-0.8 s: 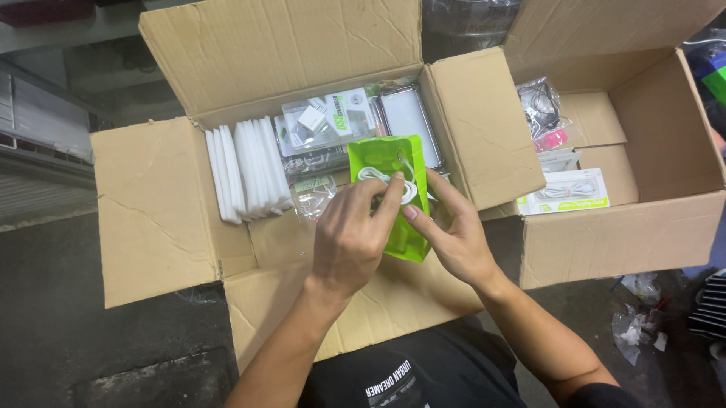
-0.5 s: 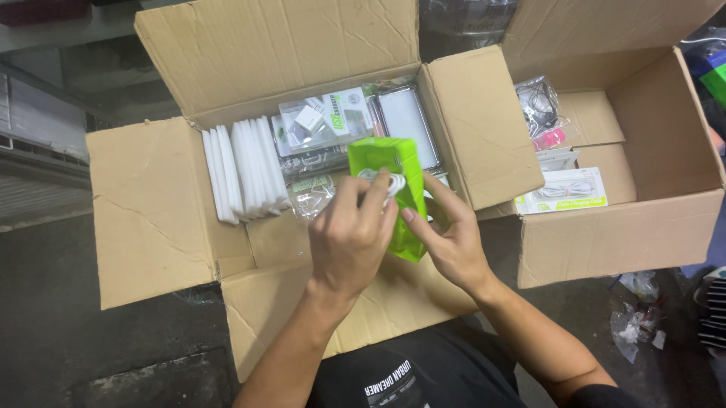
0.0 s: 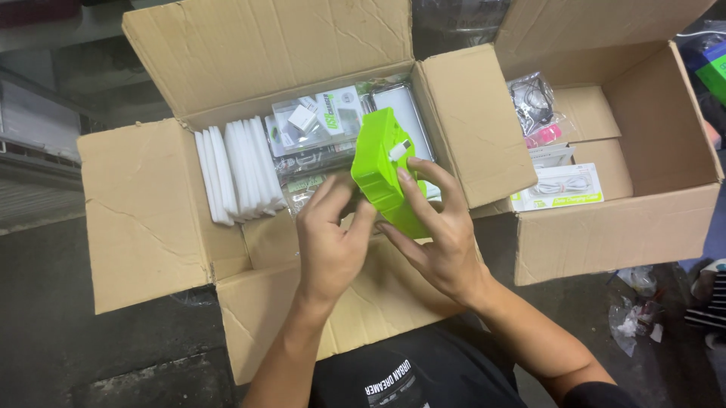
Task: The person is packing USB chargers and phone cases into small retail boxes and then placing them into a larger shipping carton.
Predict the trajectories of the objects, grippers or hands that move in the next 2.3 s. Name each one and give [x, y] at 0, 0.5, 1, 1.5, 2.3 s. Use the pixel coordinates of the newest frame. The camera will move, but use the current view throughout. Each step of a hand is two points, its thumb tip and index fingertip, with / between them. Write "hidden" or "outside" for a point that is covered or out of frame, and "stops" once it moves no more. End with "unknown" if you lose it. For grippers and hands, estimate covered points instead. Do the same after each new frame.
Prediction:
green plastic packaging tray: [386, 172] [372, 190] [378, 192] [375, 215] [375, 204]
white coiled USB cable: [398, 151] [381, 196] [370, 175] [363, 176] [360, 171]
left hand: [372, 196]/[369, 175] [337, 197]/[354, 185] [347, 203]/[357, 175] [326, 198]/[342, 172] [342, 202]/[344, 179]
right hand: [384, 225]/[399, 170] [386, 234]/[372, 212] [385, 236]/[374, 203] [390, 220]/[380, 186] [388, 217]/[385, 186]

